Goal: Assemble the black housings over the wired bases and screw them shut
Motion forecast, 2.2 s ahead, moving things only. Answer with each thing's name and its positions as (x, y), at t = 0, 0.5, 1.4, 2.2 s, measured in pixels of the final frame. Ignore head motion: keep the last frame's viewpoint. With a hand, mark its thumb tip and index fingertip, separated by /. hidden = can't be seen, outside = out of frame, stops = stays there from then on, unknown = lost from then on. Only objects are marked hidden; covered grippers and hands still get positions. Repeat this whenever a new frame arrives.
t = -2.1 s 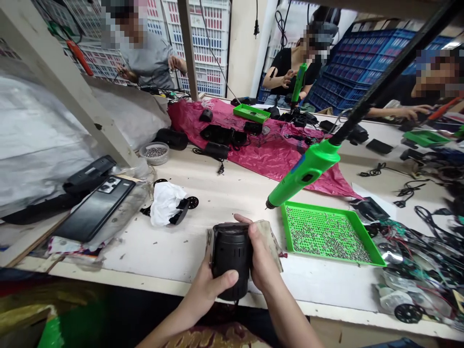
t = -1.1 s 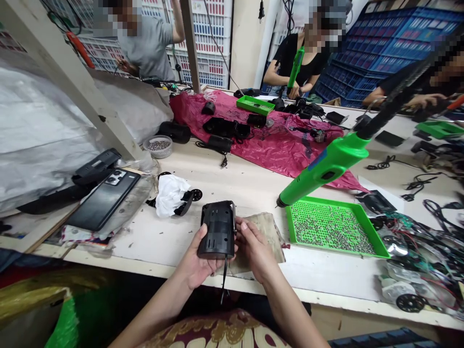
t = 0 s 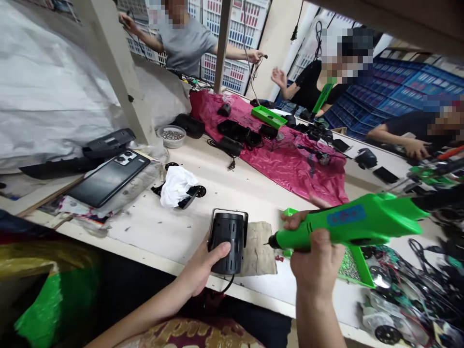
black cylindrical housing with bracket: (228, 243) (232, 243) (234, 247) (238, 248)
green electric screwdriver: (348, 222) (361, 247) hidden (335, 284)
left hand: (228, 242)/(227, 225) (234, 242)/(229, 224) (243, 249)/(236, 224) (245, 253)/(238, 229)
right hand: (324, 227)/(318, 204) (394, 273)/(333, 216) unknown

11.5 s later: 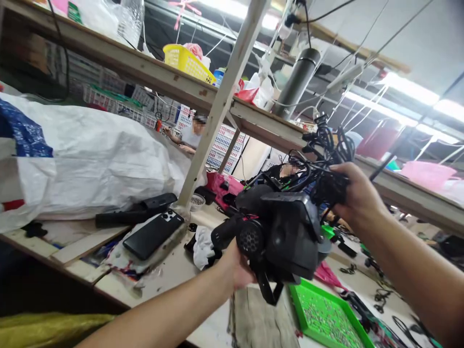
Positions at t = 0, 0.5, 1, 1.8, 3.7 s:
bunch of black housings with cords: (286, 224) (253, 223) (250, 231) (255, 228) (255, 228)
black cylindrical housing with bracket: hidden hidden hidden (264, 238) (320, 307)
left hand: (252, 230)/(264, 239) (237, 205)/(246, 210) (233, 208)/(233, 210) (270, 254)/(262, 226) (346, 277)/(321, 255)

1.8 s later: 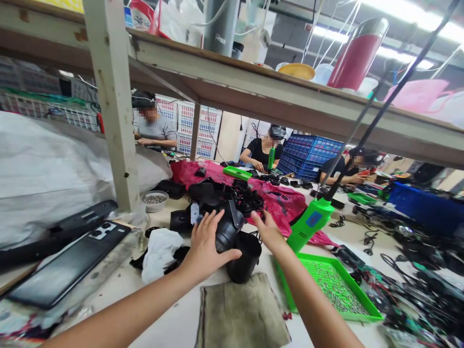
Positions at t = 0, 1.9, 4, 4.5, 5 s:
black cylindrical housing with bracket: (226, 229) outside hidden outside (235, 332)
left hand: (235, 248)/(224, 214) (304, 315)/(280, 251) unknown
right hand: (252, 213)/(258, 208) outside/(290, 279) unknown

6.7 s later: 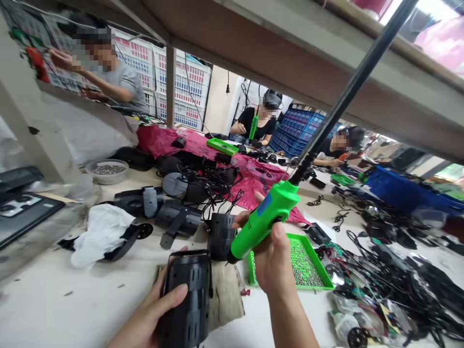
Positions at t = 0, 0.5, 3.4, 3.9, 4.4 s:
green electric screwdriver: (264, 220) (291, 241) (277, 305) (239, 332) (274, 313)
left hand: (185, 278)/(177, 257) (189, 282)/(178, 252) (198, 277)/(181, 250) (198, 278)/(180, 251) (194, 282)/(181, 254)
right hand: (275, 222)/(250, 209) (264, 257)/(260, 236) (286, 303)/(261, 288) (233, 316)/(209, 308) (273, 294)/(254, 264)

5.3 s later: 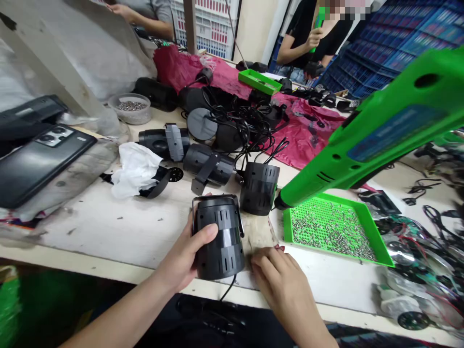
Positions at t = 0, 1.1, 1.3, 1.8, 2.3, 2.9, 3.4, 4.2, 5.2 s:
black cylindrical housing with bracket: (219, 238) (218, 237) (218, 238) (217, 237) (218, 247) (217, 236) (222, 238) (221, 238) (219, 233)
left hand: (217, 223)/(213, 204) (218, 222)/(209, 197) (217, 223)/(207, 197) (216, 222)/(214, 205) (217, 234)/(211, 198) (214, 220)/(217, 212) (224, 225)/(211, 197) (224, 227)/(211, 199) (219, 220)/(217, 207)
right hand: (258, 264)/(250, 264) (253, 264)/(244, 260) (253, 261)/(241, 254) (253, 253)/(240, 245) (244, 241)/(239, 247) (249, 249)/(239, 240) (260, 252)/(247, 239) (260, 259)/(248, 253) (272, 281)/(273, 286)

